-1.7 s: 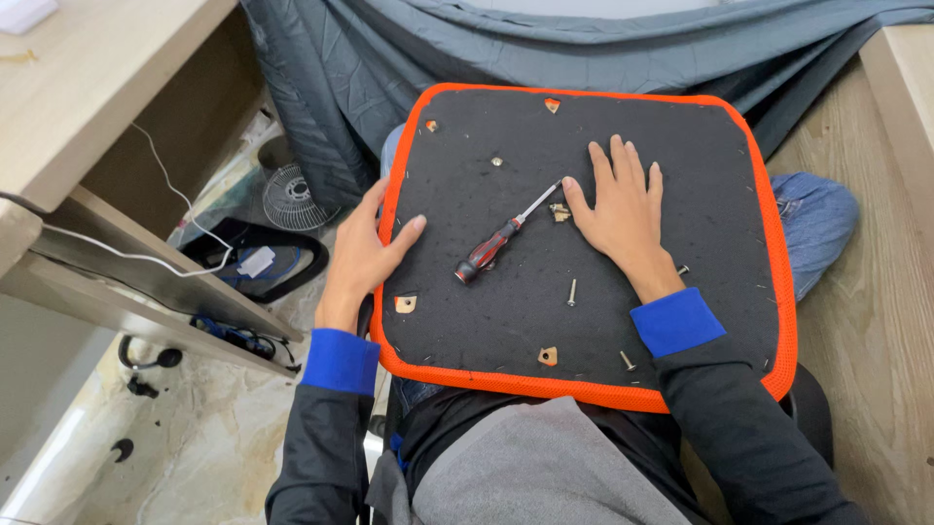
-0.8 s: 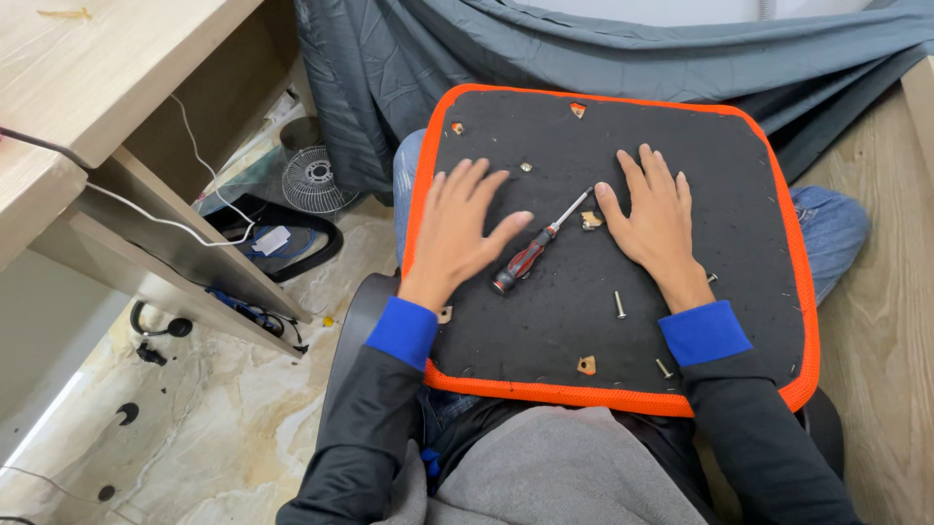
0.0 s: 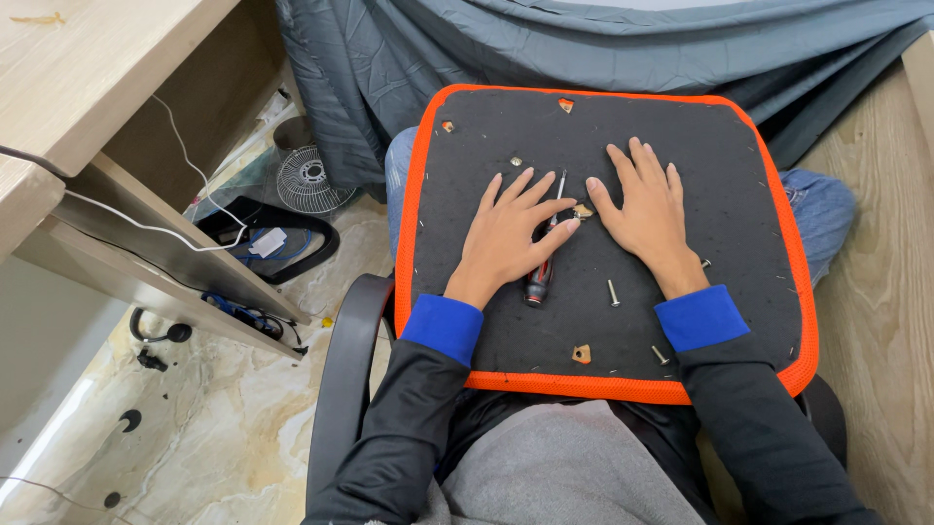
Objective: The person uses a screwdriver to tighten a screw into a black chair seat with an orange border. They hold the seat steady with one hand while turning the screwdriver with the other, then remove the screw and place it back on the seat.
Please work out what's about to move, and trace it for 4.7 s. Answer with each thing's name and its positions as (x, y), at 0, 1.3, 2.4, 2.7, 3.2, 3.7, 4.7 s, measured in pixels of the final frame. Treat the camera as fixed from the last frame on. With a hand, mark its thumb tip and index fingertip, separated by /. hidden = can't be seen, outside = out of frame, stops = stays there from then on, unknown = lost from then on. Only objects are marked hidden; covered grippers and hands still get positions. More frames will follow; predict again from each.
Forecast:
red and black screwdriver: (546, 251) (557, 261) (565, 260) (569, 278) (569, 290) (593, 188) (568, 193)
left hand: (574, 227)/(571, 205) (582, 218)/(574, 197) (554, 245)/(579, 242) (562, 253)/(575, 247) (575, 240)/(570, 228) (552, 212)/(544, 209) (532, 202)/(534, 191)
right hand: (591, 184)/(613, 149) (591, 186)/(614, 149) (723, 145)/(672, 144) (684, 166)/(712, 130) (622, 198)/(634, 167) (608, 203)/(643, 146) (544, 204)/(609, 160)

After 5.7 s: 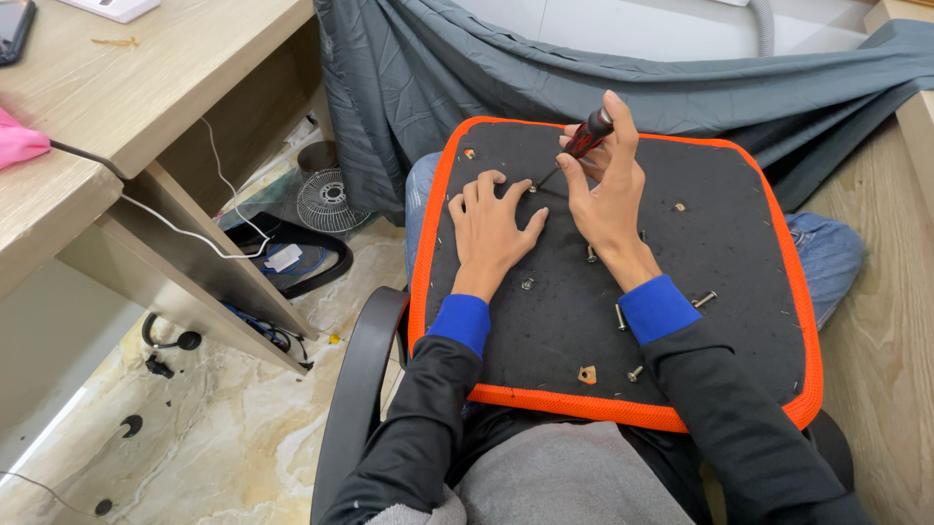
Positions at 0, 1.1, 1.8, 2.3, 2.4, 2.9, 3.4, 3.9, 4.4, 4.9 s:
red and black screwdriver: (576, 146) (585, 158) (579, 158) (583, 179) (583, 179) (584, 179) (607, 173) (590, 180) (604, 231) (603, 240)
left hand: (543, 214)/(527, 184) (542, 213)/(525, 183) (541, 212)/(524, 182) (540, 213)/(525, 184) (540, 213)/(525, 184) (541, 213)/(524, 182) (541, 212)/(521, 182) (539, 214)/(523, 182) (509, 278)/(522, 267) (530, 287)/(530, 276)
right hand: (563, 154)/(612, 97) (578, 168)/(630, 124) (565, 164)/(615, 121) (578, 190)/(623, 157) (578, 192)/(621, 161) (580, 190)/(622, 158) (606, 181)/(673, 155) (584, 188)/(641, 160) (609, 236)/(673, 194) (603, 247)/(662, 205)

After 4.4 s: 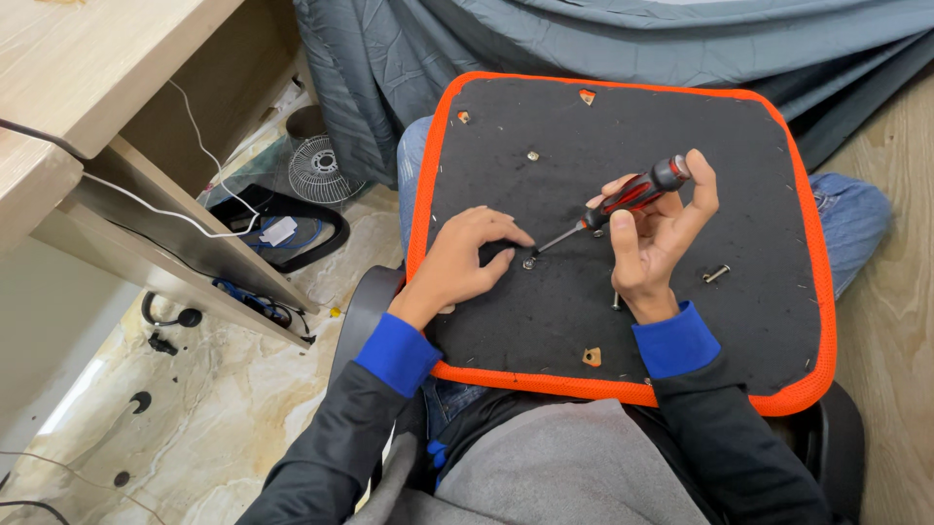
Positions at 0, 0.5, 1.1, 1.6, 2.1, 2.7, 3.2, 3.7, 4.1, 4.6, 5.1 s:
red and black screwdriver: (613, 206) (611, 215) (608, 215) (588, 203) (605, 212) stops
left hand: (509, 257)/(523, 244) (532, 266)/(532, 255) (522, 269)/(533, 257) (520, 234)/(524, 226) (513, 231)/(503, 198) (528, 235)/(513, 181) stops
right hand: (619, 210)/(691, 163) (611, 223)/(679, 176) (605, 226)/(669, 179) (572, 209)/(630, 147) (594, 212)/(662, 155) (594, 216)/(661, 161) (595, 217)/(664, 164) (612, 217)/(663, 152) (604, 216)/(662, 160) (608, 205)/(664, 147) (602, 214)/(660, 160)

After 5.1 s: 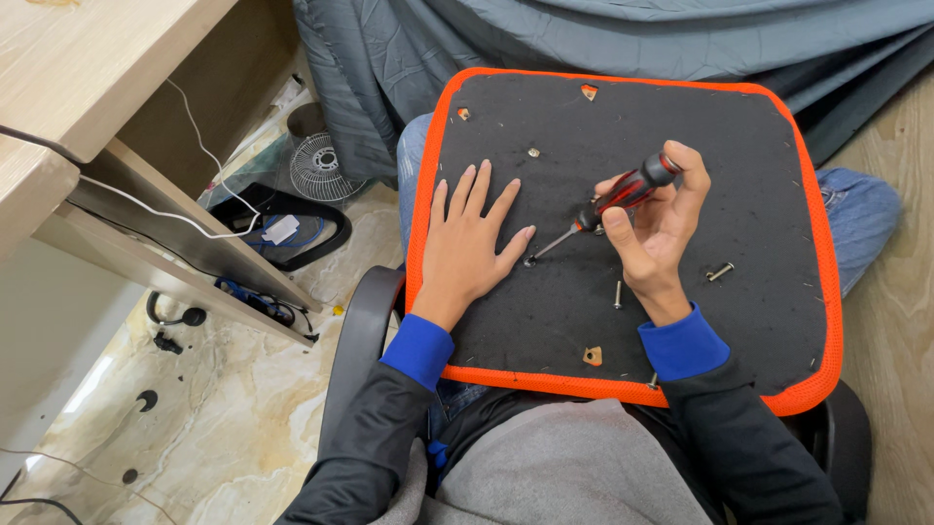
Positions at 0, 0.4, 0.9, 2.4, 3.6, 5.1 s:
right hand: (606, 211)/(665, 155) (614, 207)/(669, 148) (602, 210)/(667, 149) (611, 209)/(670, 157) (618, 206)/(656, 157) (596, 215)/(641, 159)

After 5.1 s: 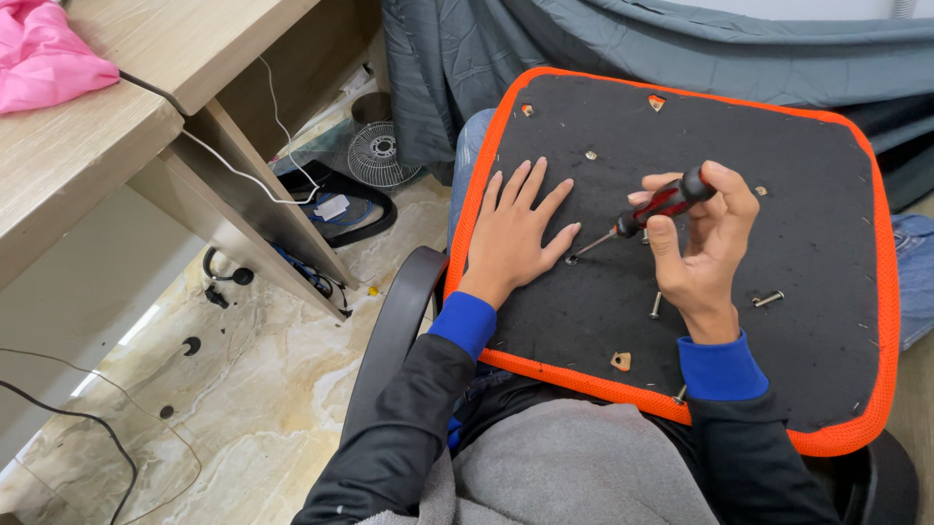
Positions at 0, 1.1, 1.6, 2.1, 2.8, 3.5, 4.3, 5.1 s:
right hand: (649, 220)/(705, 168) (660, 224)/(707, 171) (652, 224)/(711, 167) (651, 219)/(708, 167) (659, 217)/(712, 160) (671, 227)/(717, 166) (665, 216)/(717, 154) (663, 217)/(713, 157)

